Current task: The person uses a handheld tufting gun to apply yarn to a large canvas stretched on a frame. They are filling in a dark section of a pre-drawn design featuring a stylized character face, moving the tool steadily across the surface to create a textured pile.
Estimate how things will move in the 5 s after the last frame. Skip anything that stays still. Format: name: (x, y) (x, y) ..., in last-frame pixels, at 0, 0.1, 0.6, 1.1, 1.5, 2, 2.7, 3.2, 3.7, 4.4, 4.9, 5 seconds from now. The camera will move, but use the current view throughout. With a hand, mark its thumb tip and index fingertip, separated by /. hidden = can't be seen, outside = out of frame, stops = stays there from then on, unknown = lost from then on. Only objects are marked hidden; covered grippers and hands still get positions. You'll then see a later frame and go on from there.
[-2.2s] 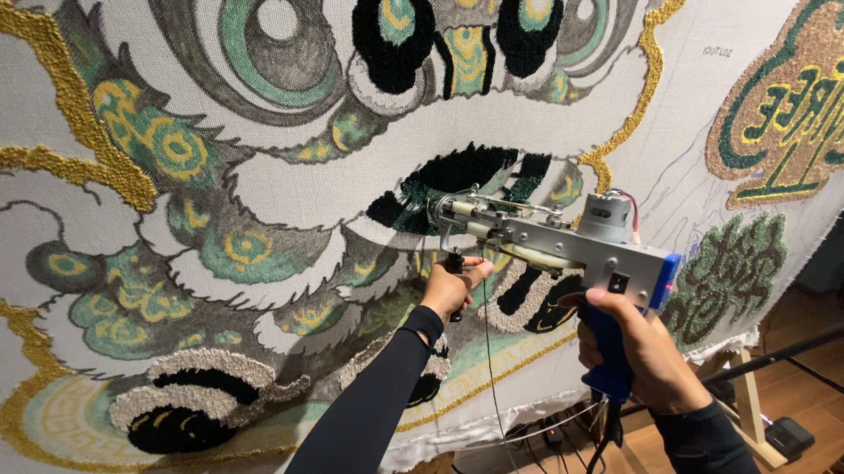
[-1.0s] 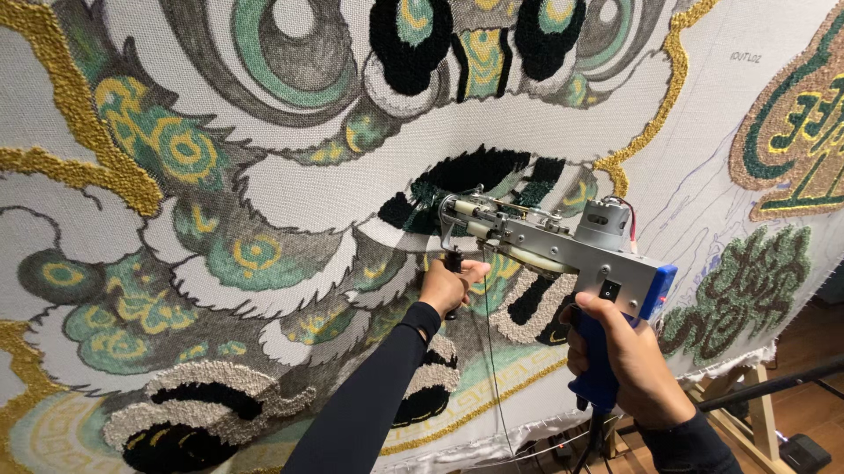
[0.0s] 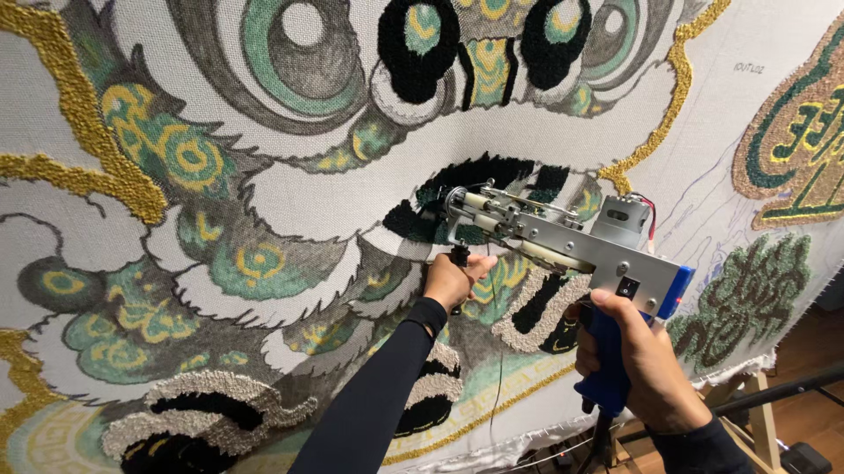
silver and blue tufting gun: (585, 252) (584, 251) (612, 257) (672, 278) (673, 281) (636, 280) (588, 263) (578, 262) (571, 261) (581, 256) (632, 268) (645, 274)
left hand: (492, 261)/(484, 265) (492, 261)/(485, 266) (509, 270)/(497, 258) (534, 281)/(535, 282) (535, 286)/(534, 278) (512, 294)/(516, 290) (489, 275)/(489, 277) (483, 281)/(480, 286) (480, 266)/(476, 274) (486, 258)/(480, 260) (513, 267)/(511, 277) (516, 274)/(515, 281)
right hand: (596, 295)/(572, 320) (595, 296)/(577, 321) (639, 307)/(599, 325) (718, 335)/(654, 337) (717, 336)/(652, 339) (677, 328)/(625, 339) (612, 313)/(581, 328) (593, 308)/(565, 325) (581, 304)/(565, 328) (592, 299)/(567, 322) (665, 315)/(619, 332) (684, 323)/(638, 339)

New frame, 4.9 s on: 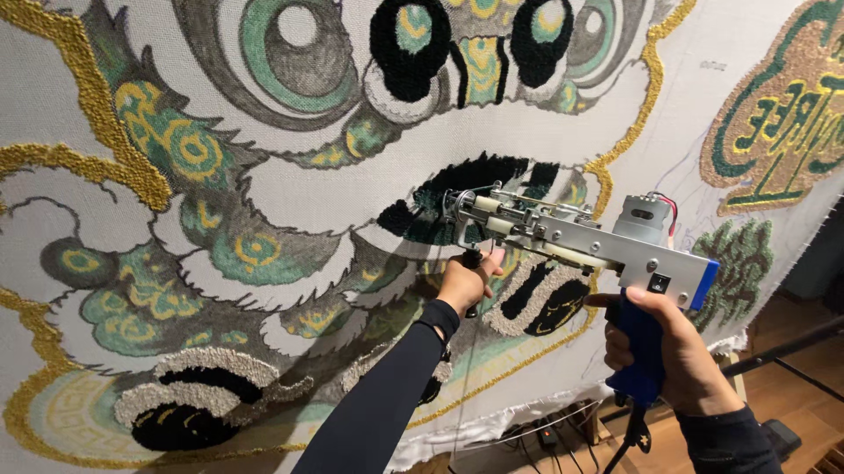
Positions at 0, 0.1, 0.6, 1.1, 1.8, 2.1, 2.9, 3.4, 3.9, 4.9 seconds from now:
silver and blue tufting gun: (609, 250) (621, 256) (636, 264) (609, 261) (572, 249) (554, 242) (565, 236) (586, 240) (631, 260) (620, 266)
left hand: (501, 252)/(500, 263) (504, 260)/(503, 266) (514, 271)/(509, 267) (501, 272)/(495, 268) (482, 260)/(478, 257) (469, 252)/(469, 253) (470, 241)/(470, 245) (486, 253)/(483, 242) (515, 267)/(511, 268) (509, 279)/(515, 282)
right hand: (636, 290)/(596, 309) (653, 297)/(613, 315) (672, 310)/(623, 319) (640, 301)/(593, 312) (588, 291)/(560, 306) (562, 281)/(544, 303) (573, 274)/(551, 299) (604, 279)/(564, 296) (662, 304)/(611, 315) (650, 313)/(605, 321)

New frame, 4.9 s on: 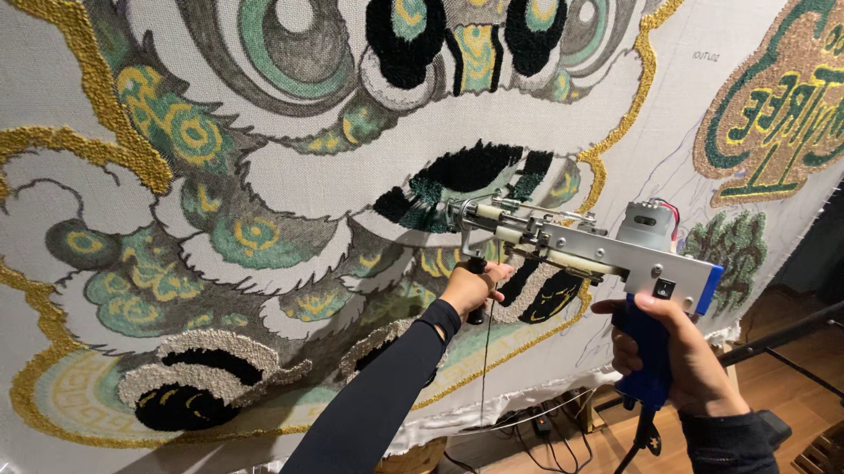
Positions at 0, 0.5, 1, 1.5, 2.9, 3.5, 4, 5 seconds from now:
silver and blue tufting gun: (615, 255) (606, 253) (606, 254) (610, 256) (547, 241) (554, 231) (555, 228) (636, 238)
left hand: (505, 268)/(511, 271) (500, 274)/(492, 279) (497, 261)/(501, 262) (497, 265)/(500, 272) (464, 240)/(464, 241) (462, 229)/(459, 238) (464, 226)/(458, 239) (516, 241)/(522, 250)
right hand: (642, 301)/(599, 310) (631, 291)/(592, 305) (633, 293)/(597, 313) (636, 295)/(591, 307) (550, 279)/(532, 295) (560, 266)/(535, 290) (561, 264)/(540, 288) (667, 278)/(616, 289)

